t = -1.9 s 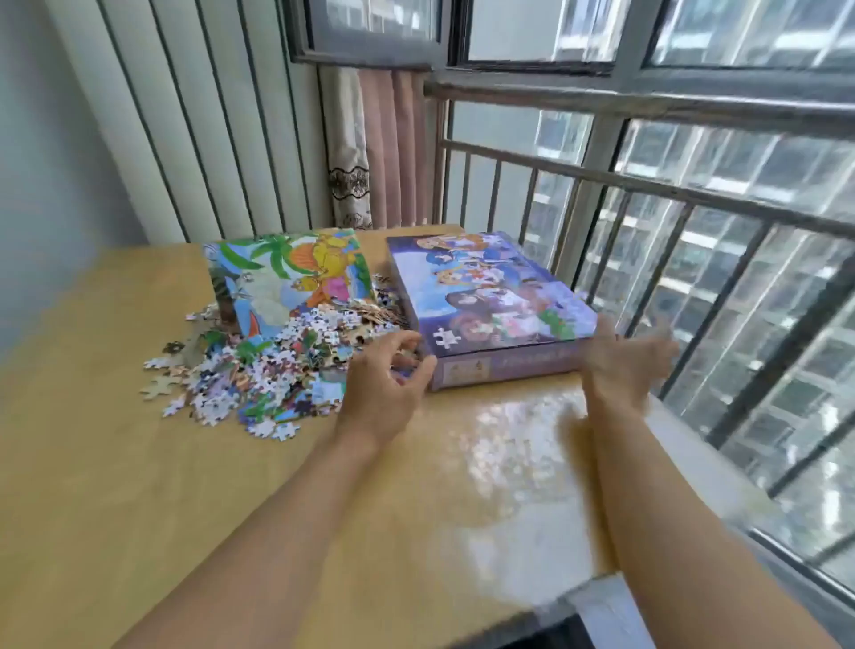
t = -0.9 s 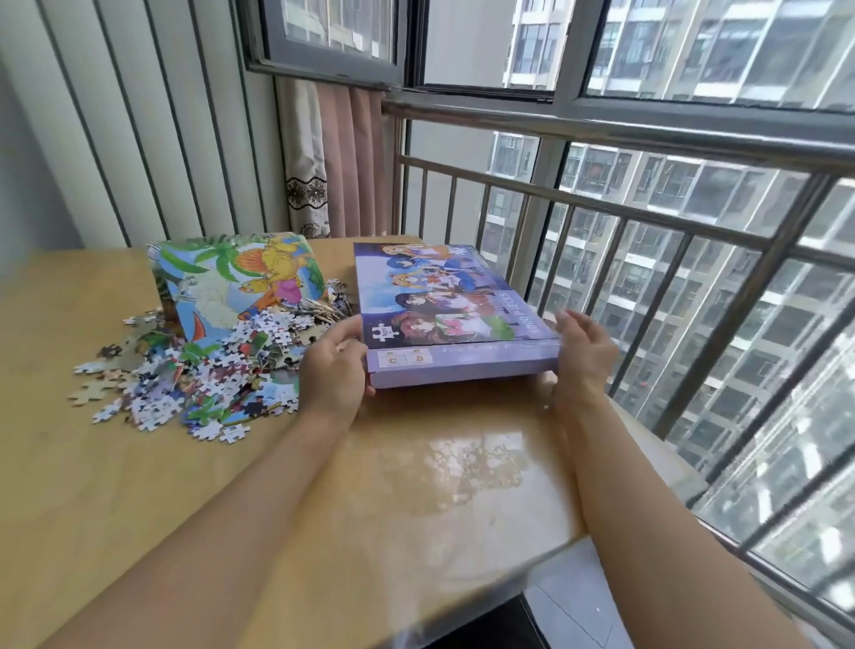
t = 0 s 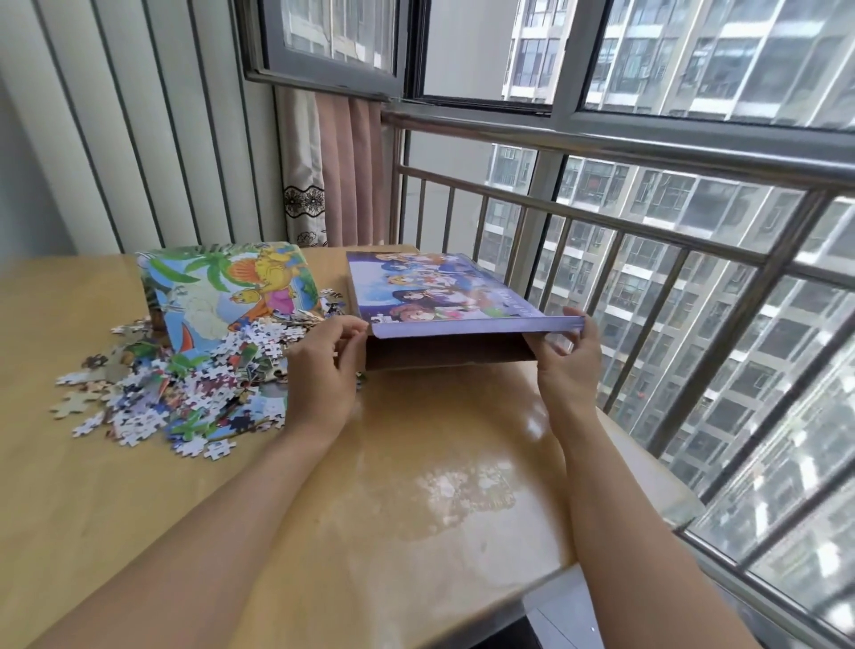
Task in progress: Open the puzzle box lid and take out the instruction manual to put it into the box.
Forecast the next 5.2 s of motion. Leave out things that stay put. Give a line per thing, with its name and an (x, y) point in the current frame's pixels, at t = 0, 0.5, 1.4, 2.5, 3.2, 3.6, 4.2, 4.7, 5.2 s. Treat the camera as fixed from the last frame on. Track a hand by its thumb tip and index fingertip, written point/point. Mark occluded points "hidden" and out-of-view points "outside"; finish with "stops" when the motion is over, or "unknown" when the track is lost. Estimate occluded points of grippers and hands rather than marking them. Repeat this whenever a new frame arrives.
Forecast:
purple jigsaw puzzle box: (448, 301) (435, 315) (248, 322) stops
dinosaur picture sheets (instruction manual): (231, 294) (231, 294) (231, 294) (204, 205) (181, 203) (226, 291) (205, 316) (180, 303) (228, 338)
left hand: (362, 334)/(366, 328) (356, 322)/(339, 367) (111, 344)/(91, 320) (108, 323)/(109, 306) (134, 318)/(125, 304) (118, 325)/(121, 308) (146, 352)/(125, 333) (98, 335)/(91, 304) (123, 351)/(124, 304)
right hand: (524, 323)/(558, 308) (548, 389)/(546, 352) (277, 284)/(326, 264) (283, 146)/(284, 142) (308, 173)/(308, 167) (329, 253)/(322, 251) (304, 285)/(298, 284) (284, 266)/(287, 267) (327, 318)/(322, 310)

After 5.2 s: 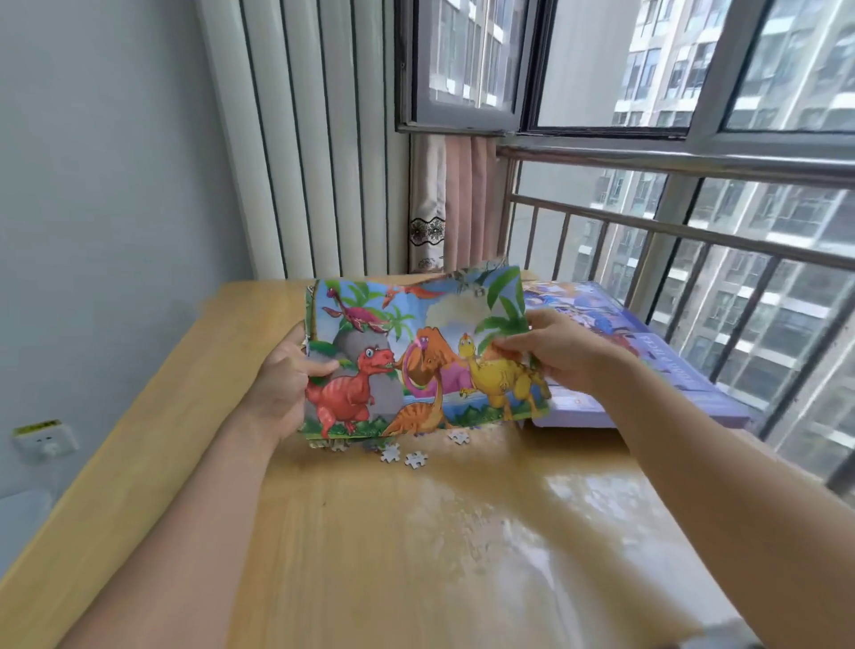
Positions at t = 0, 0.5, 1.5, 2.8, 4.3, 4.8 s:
purple jigsaw puzzle box: (615, 348) (615, 348) (607, 334) (629, 333) (615, 344) (573, 356)
dinosaur picture sheets (instruction manual): (421, 356) (625, 337) (712, 447) (718, 436) hidden hidden
left hand: (339, 362)/(342, 324) (556, 448)/(540, 377) (580, 309)/(567, 322) (601, 315)/(586, 331) (542, 411)/(552, 384) (496, 388)/(483, 356)
right hand: (496, 342)/(489, 335) (700, 379)/(693, 376) (836, 500)/(794, 493) (739, 483)/(749, 477) (560, 374)/(562, 352) (594, 352)/(640, 356)

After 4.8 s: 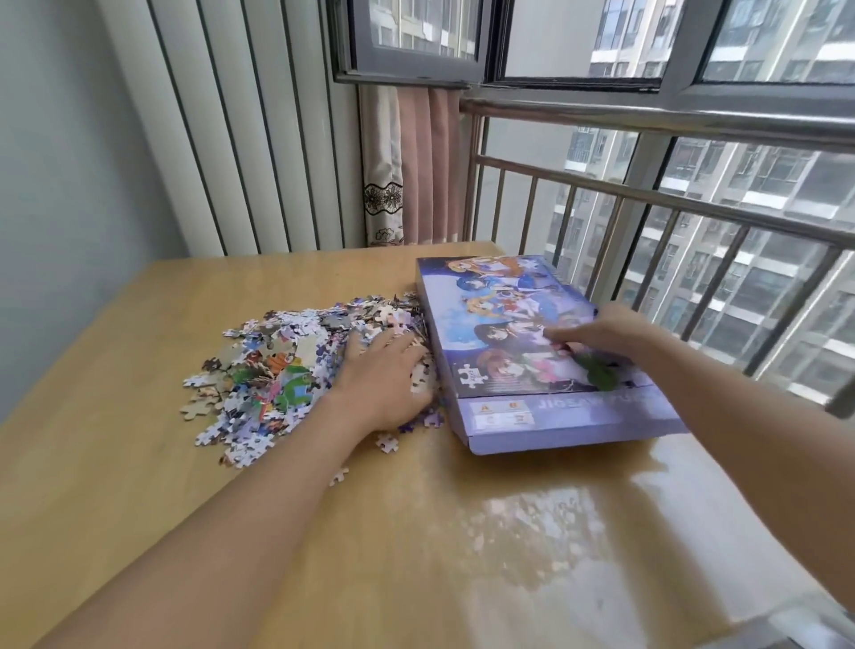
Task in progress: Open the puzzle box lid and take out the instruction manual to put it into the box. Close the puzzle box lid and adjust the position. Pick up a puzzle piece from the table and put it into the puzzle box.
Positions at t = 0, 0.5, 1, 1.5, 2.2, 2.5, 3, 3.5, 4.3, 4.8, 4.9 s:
purple jigsaw puzzle box: (521, 341) (467, 344) (521, 330) (528, 337) (518, 339) (476, 337) (506, 336) stops
left hand: (434, 382)/(424, 344) (373, 387)/(366, 345) (424, 366)/(434, 346) (458, 412)/(454, 378) (406, 381)/(409, 359) (375, 381)/(375, 373) (463, 407)/(446, 346) (341, 404)/(347, 357) (306, 405)/(285, 360) (307, 412)/(309, 360) (314, 405)/(313, 360)
right hand: (543, 337)/(593, 338) (484, 325)/(530, 319) (571, 300)/(598, 317) (572, 315)/(606, 338) (584, 339)/(600, 322) (545, 334)/(555, 330) (564, 308)/(581, 317) (358, 458)/(371, 389) (299, 403)/(356, 334) (308, 410)/(328, 359) (313, 405)/(333, 361)

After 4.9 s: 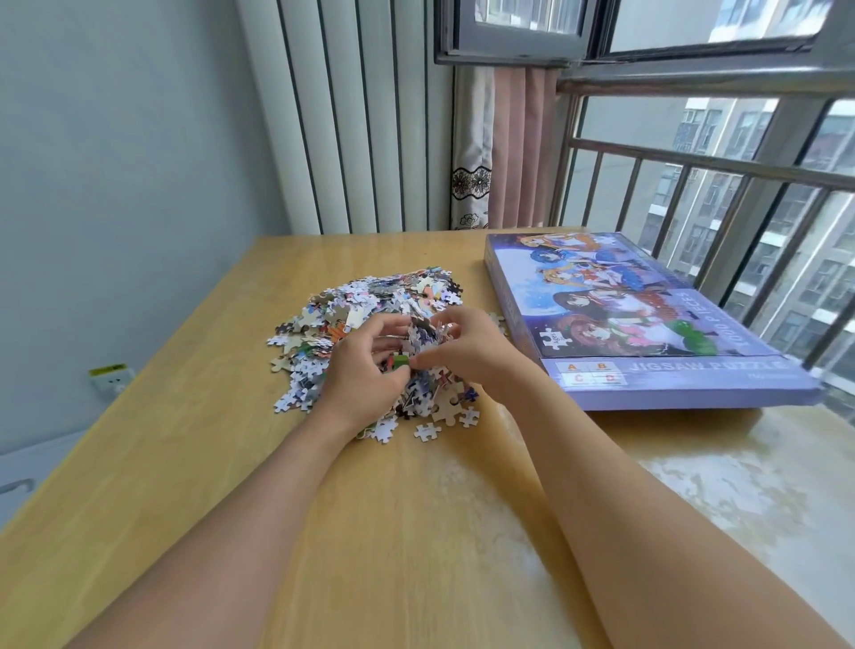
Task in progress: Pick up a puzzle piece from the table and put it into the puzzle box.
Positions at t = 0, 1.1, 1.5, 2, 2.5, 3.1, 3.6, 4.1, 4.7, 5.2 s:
purple jigsaw puzzle box: (612, 313) (612, 313) (612, 313) (612, 313) (612, 313) (616, 286) (625, 272) (629, 260) (674, 144) (621, 273)
handful of puzzle pieces: hidden (441, 329) (425, 325) (443, 303) (539, 322) (623, 374) (624, 318) (618, 308) hidden hidden
left hand: (408, 365)/(410, 321) (396, 344)/(406, 318) (410, 342)/(403, 311) (392, 317)/(391, 291) (522, 398)/(508, 319) (570, 268)/(548, 311) (581, 246)/(568, 277) (569, 240)/(555, 287) (536, 181)/(514, 162) (549, 254)/(539, 281)
right hand: (407, 365)/(427, 327) (421, 344)/(441, 306) (407, 339)/(423, 303) (434, 308)/(440, 300) (539, 302)/(536, 303) (621, 358)/(613, 364) (633, 305)/(648, 298) (668, 307)/(655, 287) (707, 169)/(693, 166) (632, 331)/(618, 333)

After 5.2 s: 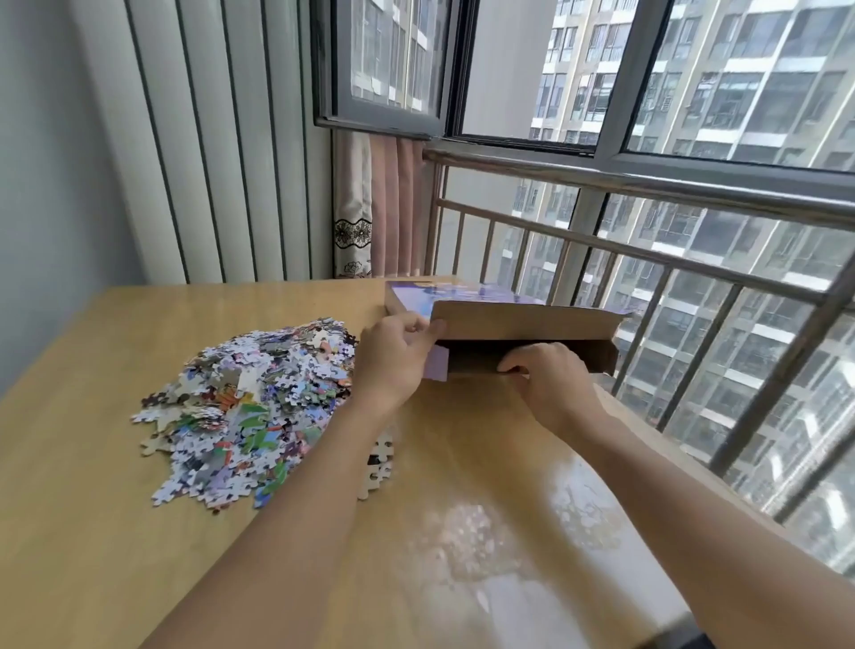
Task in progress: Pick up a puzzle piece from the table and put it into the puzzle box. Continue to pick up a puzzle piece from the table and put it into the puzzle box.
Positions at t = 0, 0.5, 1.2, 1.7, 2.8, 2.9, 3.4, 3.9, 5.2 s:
purple jigsaw puzzle box: (497, 328) (487, 359) (487, 359) (487, 359) (487, 359) (487, 359) (487, 359) (492, 347) (501, 336)
handful of puzzle pieces: hidden hidden (305, 396) (304, 396) (381, 378) (386, 373) (480, 455) (507, 427) (498, 371)
left hand: (441, 315)/(434, 337) (422, 413)/(427, 389) (313, 406)/(291, 366) (318, 407)/(302, 360) (313, 396)/(315, 367) (318, 400)/(322, 368) (436, 444)/(452, 387) (456, 361)/(441, 382) (451, 323)/(441, 353)
right hand: (509, 375)/(499, 377) (441, 334)/(428, 336) (283, 371)/(328, 376) (301, 391)/(339, 386) (358, 375)/(377, 362) (370, 368)/(383, 357) (470, 464)/(462, 450) (494, 429)/(496, 430) (534, 378)/(525, 351)

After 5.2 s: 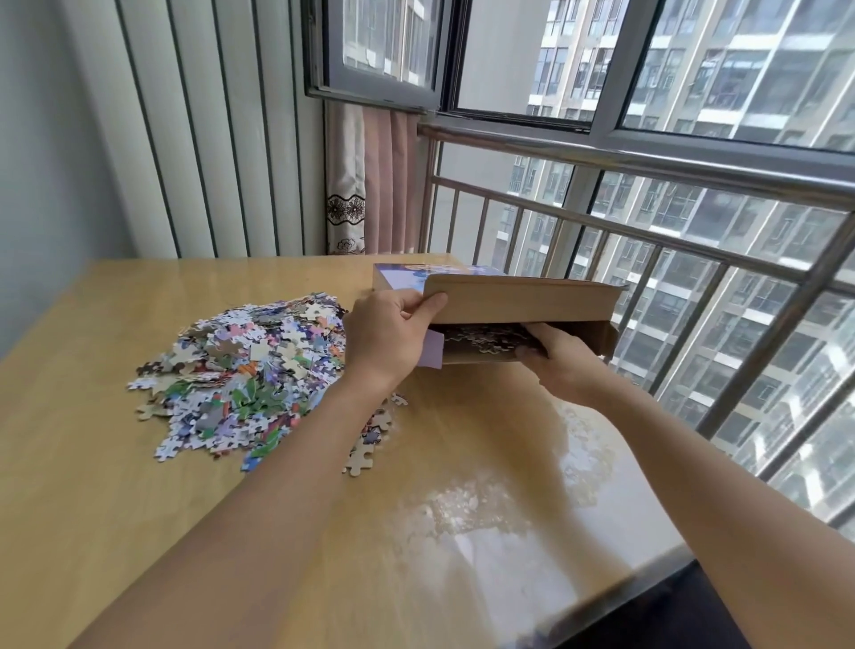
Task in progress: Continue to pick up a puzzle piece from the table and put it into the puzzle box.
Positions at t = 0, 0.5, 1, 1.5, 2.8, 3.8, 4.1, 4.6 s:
purple jigsaw puzzle box: (492, 308) (519, 254) (506, 297) (485, 325) stops
handful of puzzle pieces: hidden hidden hidden hidden (310, 374) (322, 370) (371, 360) (434, 429)
left hand: (441, 292)/(432, 321) (421, 255)/(420, 237) (441, 279)/(438, 286) (418, 363)/(421, 360) (333, 426)/(301, 347) (333, 430)/(283, 335) (331, 431)/(295, 345) (403, 392)/(426, 343)
right hand: (522, 348)/(515, 322) (565, 284)/(553, 281) (535, 327)/(524, 324) (420, 407)/(411, 407) (291, 399)/(315, 382) (303, 392)/(322, 364) (351, 365)/(362, 345) (424, 436)/(422, 420)

